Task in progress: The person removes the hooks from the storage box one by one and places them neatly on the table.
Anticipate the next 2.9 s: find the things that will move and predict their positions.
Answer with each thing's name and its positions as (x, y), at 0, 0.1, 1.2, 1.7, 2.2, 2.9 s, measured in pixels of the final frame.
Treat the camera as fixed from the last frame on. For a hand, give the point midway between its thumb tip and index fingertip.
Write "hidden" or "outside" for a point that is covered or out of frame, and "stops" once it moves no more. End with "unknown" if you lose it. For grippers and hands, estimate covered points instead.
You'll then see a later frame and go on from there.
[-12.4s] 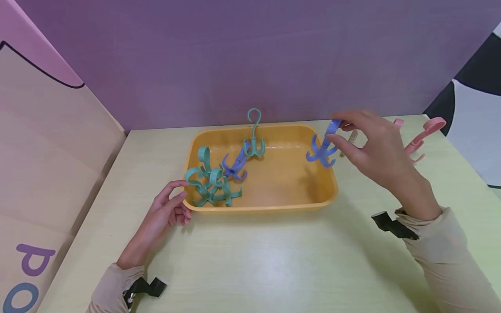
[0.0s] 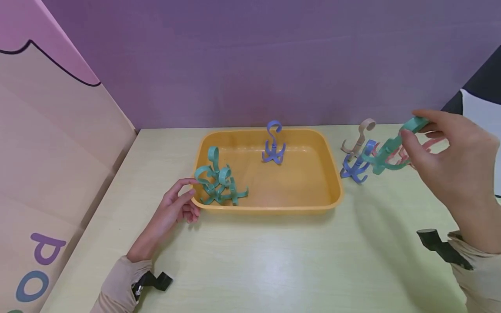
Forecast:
green plastic hook: (391, 149) (397, 148) (408, 160) (405, 163) stops
right hand: (413, 122) (418, 122) (419, 141) (417, 145) (422, 141) (403, 139)

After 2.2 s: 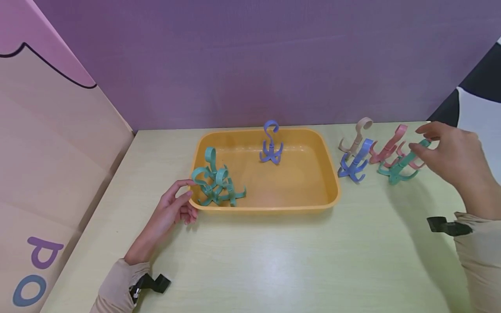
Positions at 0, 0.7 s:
right hand: (419, 139) (400, 137)

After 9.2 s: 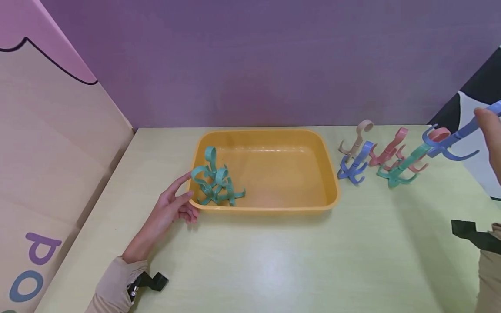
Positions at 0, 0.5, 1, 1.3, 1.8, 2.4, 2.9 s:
blue plastic hook: hidden hidden (442, 162) (440, 167) (441, 167) (437, 171) (437, 171)

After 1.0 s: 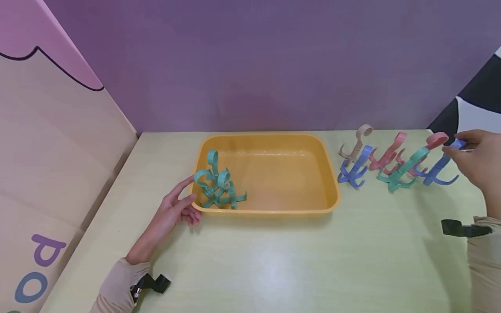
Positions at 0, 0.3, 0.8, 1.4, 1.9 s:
blue plastic hook: (441, 165) (439, 170) (439, 171) (435, 173) (435, 173)
right hand: (453, 143) (451, 152) (454, 150) (451, 134) (431, 131)

